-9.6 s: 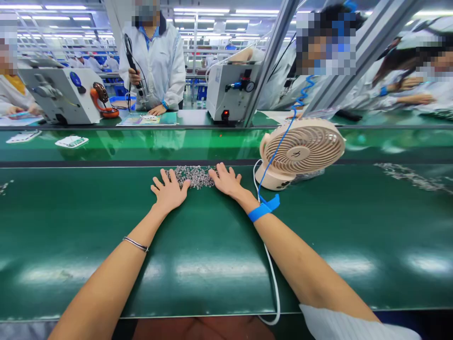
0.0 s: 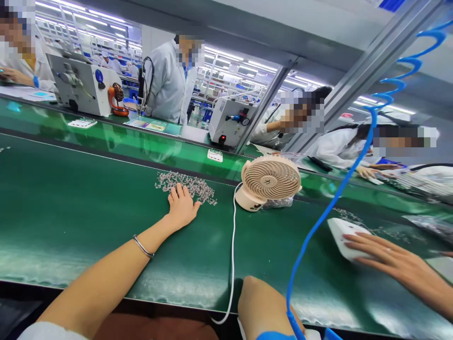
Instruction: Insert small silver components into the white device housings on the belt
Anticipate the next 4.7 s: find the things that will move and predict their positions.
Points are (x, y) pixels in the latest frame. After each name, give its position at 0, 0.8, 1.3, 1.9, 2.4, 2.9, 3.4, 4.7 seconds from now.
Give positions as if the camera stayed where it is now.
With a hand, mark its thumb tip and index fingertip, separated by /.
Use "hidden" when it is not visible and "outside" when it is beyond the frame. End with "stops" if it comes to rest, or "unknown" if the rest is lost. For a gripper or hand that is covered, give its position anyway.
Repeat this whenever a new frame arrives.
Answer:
white device housing: (350, 239) (350, 239) (304, 234) (169, 240) (176, 240) (187, 236) (190, 237) (183, 223)
left hand: (198, 201)/(184, 186) (166, 191)/(166, 192) (170, 191)/(170, 192) (171, 187)/(168, 182) (173, 224)/(176, 198) (186, 219)/(182, 193) (190, 224)/(181, 207) (201, 242)/(199, 227)
right hand: (371, 239)/(357, 238) (287, 231)/(328, 222) (294, 240)/(323, 239) (211, 207)/(213, 208) (216, 202)/(215, 200) (215, 202)/(214, 204) (209, 210)/(204, 210) (199, 215)/(196, 218)

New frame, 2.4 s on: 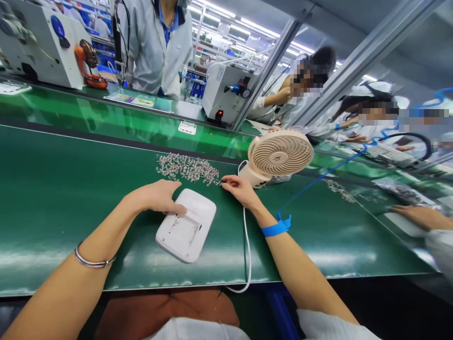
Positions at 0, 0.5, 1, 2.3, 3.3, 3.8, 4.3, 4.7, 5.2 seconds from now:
white device housing: (186, 225) (198, 220) (201, 221) (195, 209) (196, 206) (105, 186) (93, 181) stops
white device housing: (405, 224) (405, 224) (405, 224) (405, 224) (405, 224) (331, 212) (281, 204) (225, 226) (221, 226)
left hand: (186, 211)/(181, 183) (199, 204)/(188, 177) (202, 209)/(189, 192) (217, 226)/(211, 210) (214, 224)/(209, 210) (148, 185)/(141, 183) (185, 199)/(183, 182) (201, 232)/(210, 213) (209, 258)/(205, 219)
right hand: (223, 183)/(220, 181) (221, 183)/(220, 185) (219, 192)/(214, 193) (211, 198)/(208, 201) (216, 196)/(206, 191) unknown

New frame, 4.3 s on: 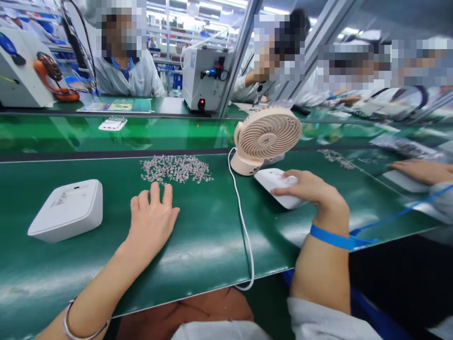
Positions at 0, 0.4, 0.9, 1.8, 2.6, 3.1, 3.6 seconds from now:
white device housing: (280, 187) (223, 226) (220, 226) (188, 202) (180, 210) stops
left hand: (174, 206)/(170, 188) (197, 237)/(204, 215) (210, 262)/(201, 222) (177, 217)/(187, 209) (202, 226)/(194, 210) (204, 227)/(197, 211) (203, 226)/(195, 215)
right hand: (270, 190)/(275, 177) (227, 215)/(212, 195) (210, 180)/(207, 180) (216, 176)/(210, 177) (202, 194)/(201, 199) (198, 197)/(196, 204) (204, 199)/(195, 203)

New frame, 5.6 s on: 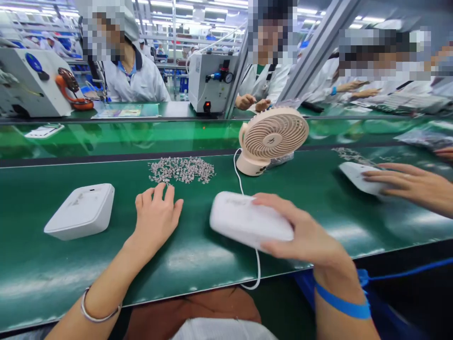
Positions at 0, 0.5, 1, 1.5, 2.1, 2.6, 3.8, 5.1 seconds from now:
white device housing: (251, 221) (197, 223) (197, 222) (201, 208) (205, 226) (184, 205) (184, 207) (132, 216)
left hand: (176, 200)/(172, 190) (178, 207)/(184, 202) (179, 212)/(178, 195) (175, 210)/(188, 190) (212, 260)/(203, 233) (192, 226)/(187, 207) (203, 222)/(197, 207) (158, 207)/(153, 197)
right hand: (260, 236)/(254, 205) (219, 176)/(214, 174) (216, 176)/(214, 180) (216, 176)/(214, 180) (215, 176)/(214, 179) (205, 189)/(201, 190) (197, 193)/(195, 196) (227, 176)/(230, 170)

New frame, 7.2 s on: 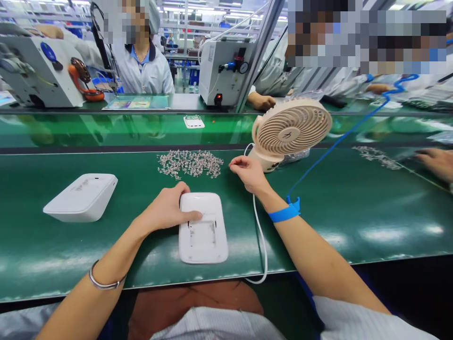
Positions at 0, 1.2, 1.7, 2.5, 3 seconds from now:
white device housing: (202, 228) (192, 193) (193, 194) (136, 197) (127, 200)
left hand: (199, 213)/(190, 200) (213, 215)/(202, 188) (215, 213)/(202, 188) (169, 192)/(152, 191) (187, 198)/(175, 191)
right hand: (231, 166)/(229, 166) (208, 184)/(204, 189) (212, 190)/(202, 192) (221, 171)/(220, 174) (219, 178)/(216, 177)

